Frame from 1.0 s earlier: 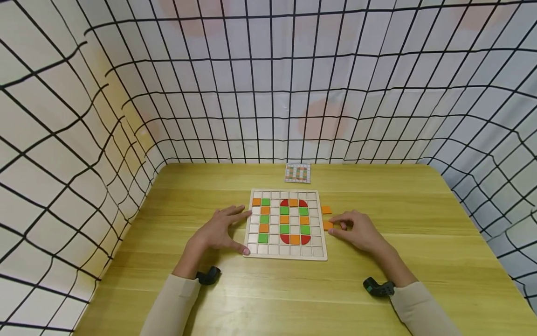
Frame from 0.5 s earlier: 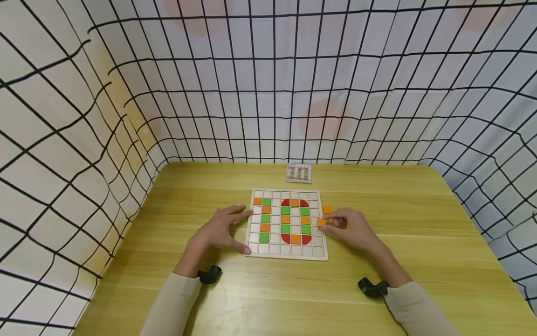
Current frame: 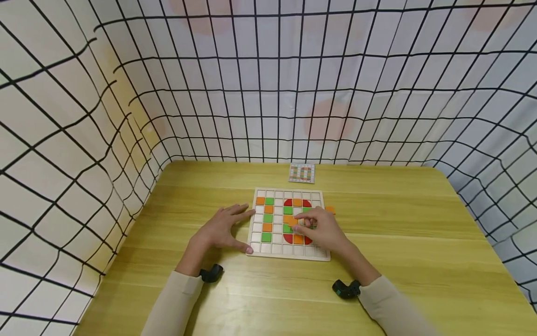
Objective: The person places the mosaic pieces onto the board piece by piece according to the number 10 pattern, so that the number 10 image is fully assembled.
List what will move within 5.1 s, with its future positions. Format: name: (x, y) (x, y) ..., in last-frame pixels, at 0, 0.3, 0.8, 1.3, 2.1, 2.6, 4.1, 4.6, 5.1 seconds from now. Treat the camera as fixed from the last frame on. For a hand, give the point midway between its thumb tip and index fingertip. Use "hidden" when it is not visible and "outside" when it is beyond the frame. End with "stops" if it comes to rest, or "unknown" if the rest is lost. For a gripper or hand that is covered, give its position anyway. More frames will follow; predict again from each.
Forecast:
orange square mosaic tile: (292, 221) (275, 225) (261, 234) (255, 236) stops
orange square mosaic tile: (331, 210) (331, 210) (331, 210) (331, 210) (331, 210) (331, 210) (332, 218) (320, 221) (297, 228)
right hand: (297, 224) (280, 226) (264, 235) (259, 236) (286, 223) (323, 211) (335, 220) (323, 224) (301, 229)

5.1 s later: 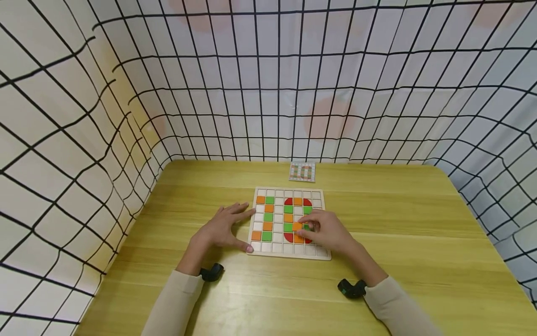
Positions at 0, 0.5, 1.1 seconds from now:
orange square mosaic tile: (297, 227) (282, 233) hidden
right hand: (301, 229) (285, 235) unknown

